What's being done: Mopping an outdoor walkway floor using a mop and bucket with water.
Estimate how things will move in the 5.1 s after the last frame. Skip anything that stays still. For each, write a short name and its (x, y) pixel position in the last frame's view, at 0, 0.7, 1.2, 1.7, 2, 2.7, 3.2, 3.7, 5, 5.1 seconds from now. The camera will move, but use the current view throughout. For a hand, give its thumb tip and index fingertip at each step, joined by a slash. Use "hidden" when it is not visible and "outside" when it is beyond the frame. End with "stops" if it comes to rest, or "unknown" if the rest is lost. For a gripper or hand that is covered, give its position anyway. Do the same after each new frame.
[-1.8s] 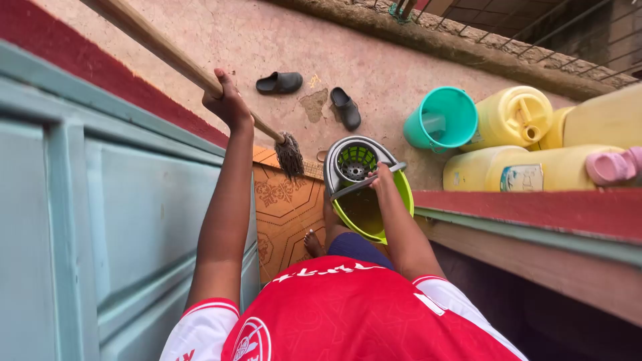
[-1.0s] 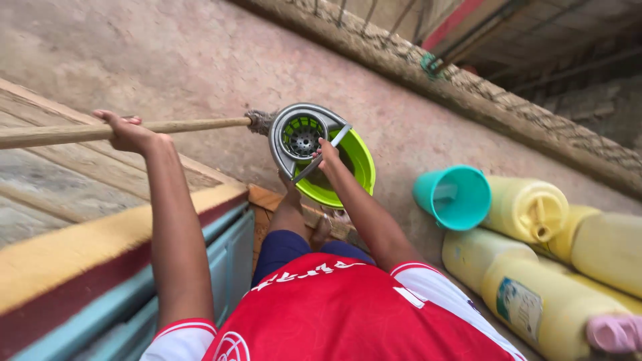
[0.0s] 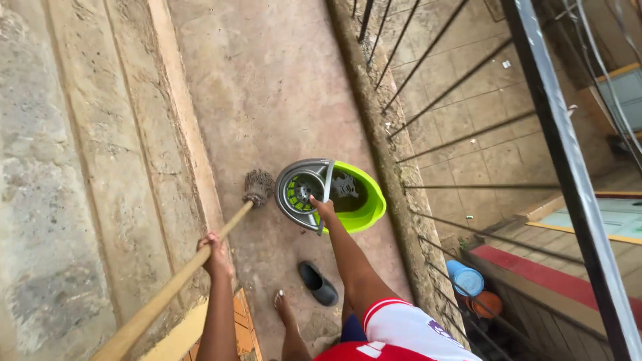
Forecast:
wooden-handled string mop: (199, 260) (210, 307) (277, 299) outside outside outside outside outside (487, 221) (476, 218)
green mop bucket with grey wringer: (330, 197) (366, 164) stops
left hand: (212, 232)/(211, 237) (243, 264)/(241, 264) (294, 261)/(279, 251) (393, 295)/(366, 301) outside (637, 239)/(633, 242) (621, 250)/(610, 244) (506, 233)/(497, 221) (473, 158)/(461, 154) (487, 161)/(477, 151)
right hand: (309, 193)/(312, 194) (199, 291)/(184, 275) outside unknown

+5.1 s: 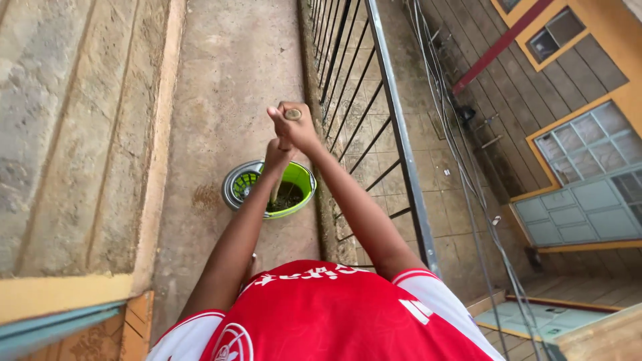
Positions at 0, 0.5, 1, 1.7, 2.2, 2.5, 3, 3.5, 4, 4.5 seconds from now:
wooden-handled string mop: (284, 150) (273, 165) (254, 165) (240, 156) (195, 150) (198, 162) (190, 104) (94, 79) (43, 101) (100, 108)
left hand: (299, 145)/(298, 143) (283, 141)/(280, 132) (271, 142)/(267, 134) (256, 156)/(250, 154) (196, 127)/(204, 137) (212, 154)/(213, 168) (131, 57)/(121, 40) (162, 99)/(150, 84) (110, 121)/(120, 116) (154, 120)/(165, 119)
right hand: (262, 116)/(274, 129) (243, 144)/(259, 148) (225, 127)/(239, 128) (188, 101)/(213, 122) (219, 168)/(200, 127) (222, 195)/(219, 186) (187, 116)/(199, 109) (80, 87)/(92, 76) (25, 103)/(22, 91) (73, 115)/(83, 103)

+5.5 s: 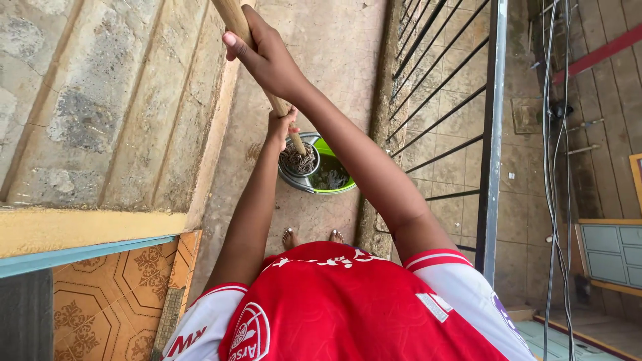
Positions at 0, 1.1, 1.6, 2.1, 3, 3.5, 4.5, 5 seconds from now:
wooden-handled string mop: (278, 104) (265, 120) (246, 113) (254, 104) (274, 68) (284, 61) (263, 103) (254, 112)
left hand: (295, 107)/(294, 111) (283, 119)/(282, 122) (265, 110)/(262, 111) (272, 105)/(269, 105) (294, 83)/(289, 86) (303, 66)/(285, 71) (284, 98)/(275, 106) (266, 97)/(267, 105)
right hand: (225, 39)/(229, 37) (213, 106)/(219, 100) (205, 77)/(219, 89) (213, 82)/(231, 94) (245, 54)/(253, 53) (243, 4)/(266, 14) (222, 86)/(236, 85) (223, 56)/(239, 78)

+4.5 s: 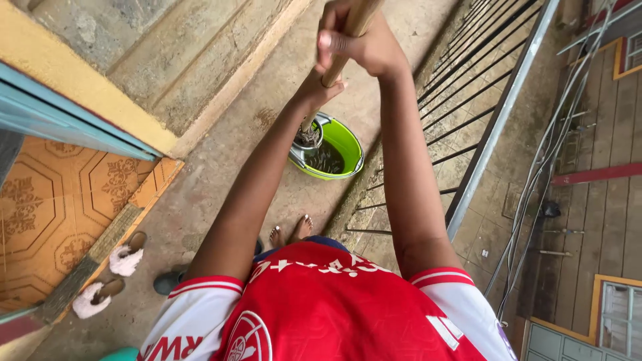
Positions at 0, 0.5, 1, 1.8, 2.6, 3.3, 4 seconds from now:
wooden-handled string mop: (332, 73) (318, 77) (320, 87) (310, 75) (289, 89) (295, 85) (296, 78)
left hand: (346, 82)/(333, 86) (333, 73)/(329, 80) (332, 80)/(326, 89) (326, 80)/(316, 77) (317, 96)/(319, 81) (318, 104)/(312, 102) (307, 68)/(306, 72)
right hand: (320, 31)/(330, 38) (327, 11)/(329, 37) unknown

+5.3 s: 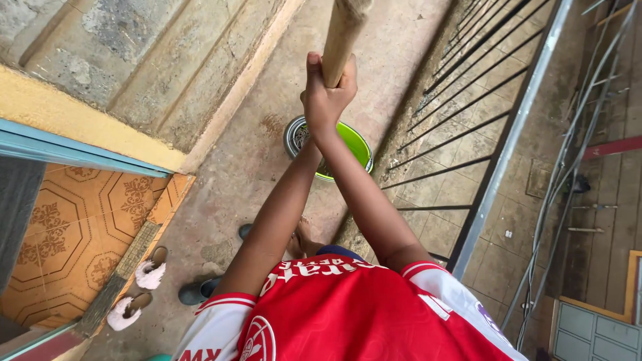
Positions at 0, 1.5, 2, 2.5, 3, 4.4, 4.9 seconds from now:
wooden-handled string mop: (321, 90) (322, 102) (295, 98) (286, 110) (326, 74) (326, 73) (317, 88)
left hand: (335, 73)/(330, 76) (334, 120)/(336, 103) (324, 104)/(321, 106) (305, 103)/(310, 102) (332, 83)/(325, 71) (345, 65)/(343, 71) (331, 88)/(327, 90)
right hand: (308, 56)/(316, 63) (295, 90)/(318, 96) (270, 58)/(282, 76) (266, 88)/(274, 106) (305, 46)/(314, 65) outside/(320, 5) (300, 26)/(316, 52)

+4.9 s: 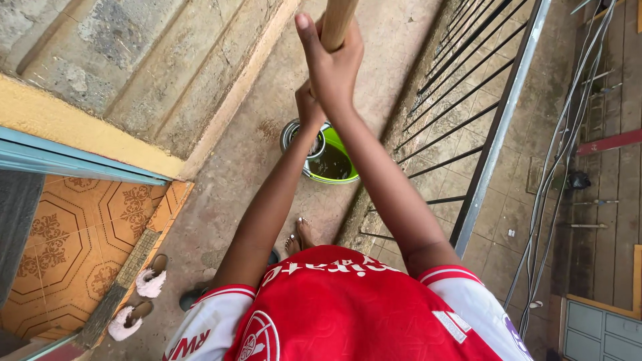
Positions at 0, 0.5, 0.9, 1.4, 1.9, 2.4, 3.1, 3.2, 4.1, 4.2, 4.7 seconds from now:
wooden-handled string mop: (319, 82) (318, 92) (313, 106) (303, 97) (318, 94) (299, 92) (318, 90) (319, 91) (319, 99) (322, 92) (316, 92)
left hand: (332, 83)/(328, 85) (336, 105)/(330, 110) (337, 117)/(328, 116) (314, 92)/(312, 101) (339, 101)/(331, 101) (306, 85)/(294, 76) (332, 91)/(325, 96) (331, 92)/(325, 98) (335, 104)/(328, 103) (339, 93)/(331, 102) (326, 86)/(324, 86)
right hand: (302, 19)/(318, 44) (295, 41)/(314, 57) (287, 101)/(316, 87) (250, 42)/(281, 52) (291, 71)/(310, 68) (268, 43)/(281, 52) (307, 36)/(321, 51) (301, 44)/(316, 55) (303, 85)/(308, 88) (302, 55)/(318, 71) (296, 76)/(310, 74)

